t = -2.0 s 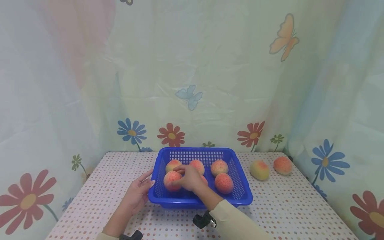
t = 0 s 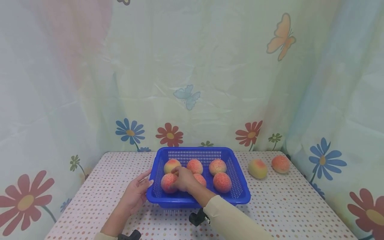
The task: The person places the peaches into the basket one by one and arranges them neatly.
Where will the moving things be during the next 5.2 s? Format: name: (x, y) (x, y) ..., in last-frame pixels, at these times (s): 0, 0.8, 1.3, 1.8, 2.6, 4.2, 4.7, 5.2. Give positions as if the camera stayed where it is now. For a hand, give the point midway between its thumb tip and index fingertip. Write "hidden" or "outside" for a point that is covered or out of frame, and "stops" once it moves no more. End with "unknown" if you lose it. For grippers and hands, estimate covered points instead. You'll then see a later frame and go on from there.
right hand: (180, 180) (183, 181) (190, 181) (202, 179) (231, 172) (266, 163) unknown

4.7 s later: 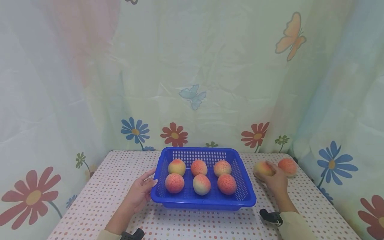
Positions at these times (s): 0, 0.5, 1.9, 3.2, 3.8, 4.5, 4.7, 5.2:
yellow peach with red blush: (263, 171) (263, 171) (264, 172) (258, 171) (249, 173) (233, 177) (228, 178) (218, 180)

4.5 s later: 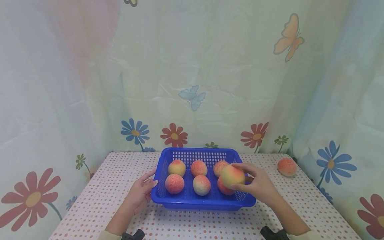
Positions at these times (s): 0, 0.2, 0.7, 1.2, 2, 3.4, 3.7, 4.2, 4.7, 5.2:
yellow peach with red blush: (233, 177) (228, 178) (218, 181) (207, 182) (196, 186) (189, 192) stops
right hand: (239, 174) (235, 176) (225, 178) (214, 179) (202, 184) (208, 183) (215, 183) (228, 181) (243, 176) (263, 168)

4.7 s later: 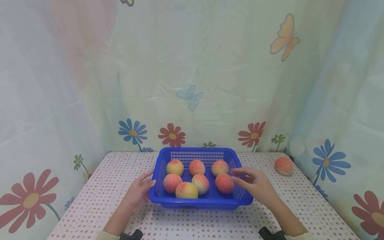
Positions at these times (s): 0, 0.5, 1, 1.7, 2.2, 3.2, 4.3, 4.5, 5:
right hand: (240, 175) (260, 167) (279, 161) (296, 159) (300, 161) (296, 164) (294, 163) (294, 163) (290, 162)

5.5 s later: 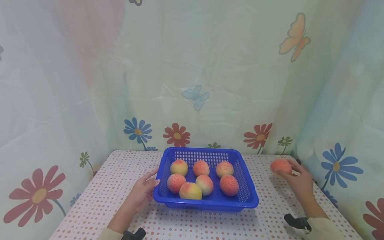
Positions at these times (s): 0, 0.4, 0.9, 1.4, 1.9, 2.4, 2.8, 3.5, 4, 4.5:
red-orange speckled peach: (281, 169) (275, 169) (267, 172) (261, 175) (254, 177) (246, 180) (239, 181) (230, 183) (225, 186) hidden
right hand: (292, 165) (285, 165) (276, 167) (269, 170) (262, 173) (254, 176) (246, 178) (237, 179) (232, 183) unknown

